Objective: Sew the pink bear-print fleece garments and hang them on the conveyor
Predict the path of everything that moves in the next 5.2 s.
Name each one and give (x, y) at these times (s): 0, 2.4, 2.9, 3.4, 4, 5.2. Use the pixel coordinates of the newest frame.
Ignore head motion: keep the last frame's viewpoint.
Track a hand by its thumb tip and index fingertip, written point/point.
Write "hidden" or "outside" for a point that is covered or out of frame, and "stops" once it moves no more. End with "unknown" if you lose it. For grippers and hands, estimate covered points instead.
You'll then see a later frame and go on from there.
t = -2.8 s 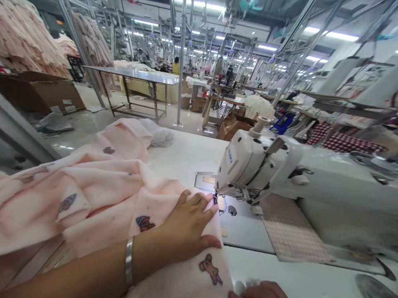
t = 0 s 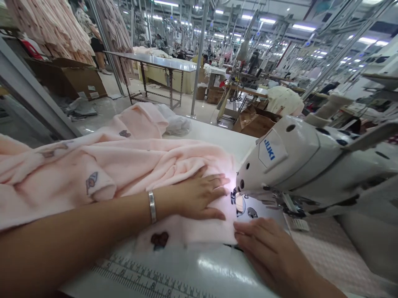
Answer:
pink bear-print fleece garment: (127, 170) (43, 230) (12, 243) (105, 198) (104, 201) (126, 191)

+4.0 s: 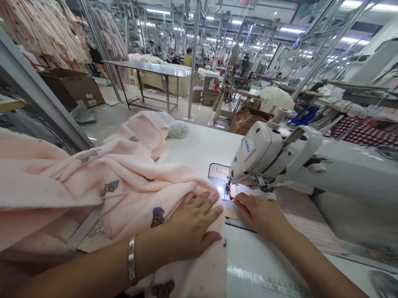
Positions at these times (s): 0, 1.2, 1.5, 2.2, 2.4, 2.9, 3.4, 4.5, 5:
pink bear-print fleece garment: (127, 190) (143, 183) (145, 181) (147, 178) (147, 178) (149, 176) (151, 177) (149, 177) (155, 175)
left hand: (220, 234)/(224, 209) (226, 221)/(232, 217) (226, 215)/(231, 209) (226, 210)/(232, 204) (225, 215)/(231, 207) (226, 199)/(226, 203) (228, 204)/(228, 207) (226, 205)/(227, 209) (228, 200)/(233, 206)
right hand: (237, 201)/(235, 203) (222, 265)/(218, 258) (228, 254)/(220, 248) (226, 254)/(222, 250) (240, 229)/(231, 222) (235, 226)/(232, 232) (231, 225)/(238, 240) (247, 213)/(239, 215) (237, 227)/(230, 218)

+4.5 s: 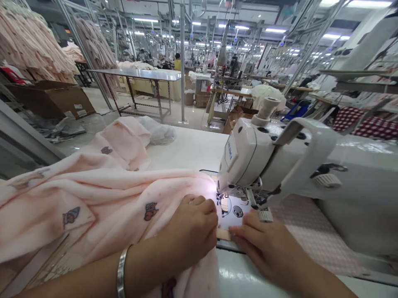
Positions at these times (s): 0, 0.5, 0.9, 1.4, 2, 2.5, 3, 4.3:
pink bear-print fleece garment: (112, 200) (116, 199) (110, 201) (113, 193) (100, 189) (100, 202) (87, 219) (106, 210)
left hand: (214, 226)/(216, 231) (216, 220)/(223, 227) (217, 231)/(223, 225) (215, 208)/(212, 207) (206, 204)/(210, 188) (155, 241)/(158, 198) (184, 225)/(181, 212) (206, 216)/(219, 214)
right hand: (239, 236)/(231, 239) (227, 261)/(219, 245) (219, 278)/(210, 282) (217, 257)/(209, 250) (209, 292)/(204, 268) outside/(186, 277) (248, 262)/(238, 249) (235, 232)/(237, 244)

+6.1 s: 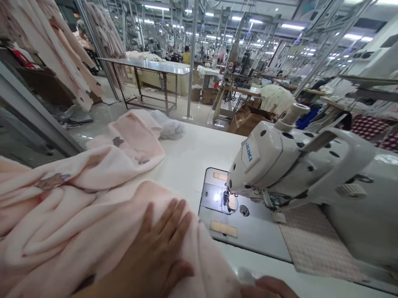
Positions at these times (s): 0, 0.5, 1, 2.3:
pink bear-print fleece garment: (106, 215) (134, 164) (133, 187) (138, 180)
left hand: (188, 253)/(193, 210) (219, 173)/(226, 160) (220, 204)/(220, 195) (221, 210)/(218, 217)

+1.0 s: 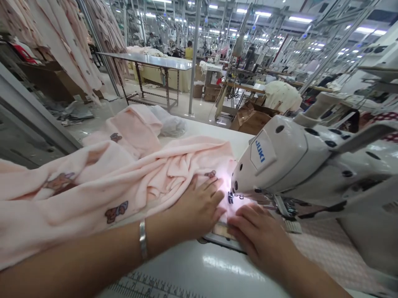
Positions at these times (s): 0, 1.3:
pink bear-print fleece garment: (131, 186) (136, 179)
left hand: (223, 207)/(223, 197) (226, 214)/(222, 221)
right hand: (232, 226)/(227, 221) (263, 204)/(248, 212)

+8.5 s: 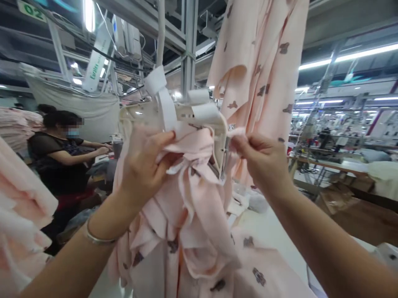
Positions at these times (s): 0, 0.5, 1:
pink bear-print fleece garment: (187, 219) (240, 268) (271, 295)

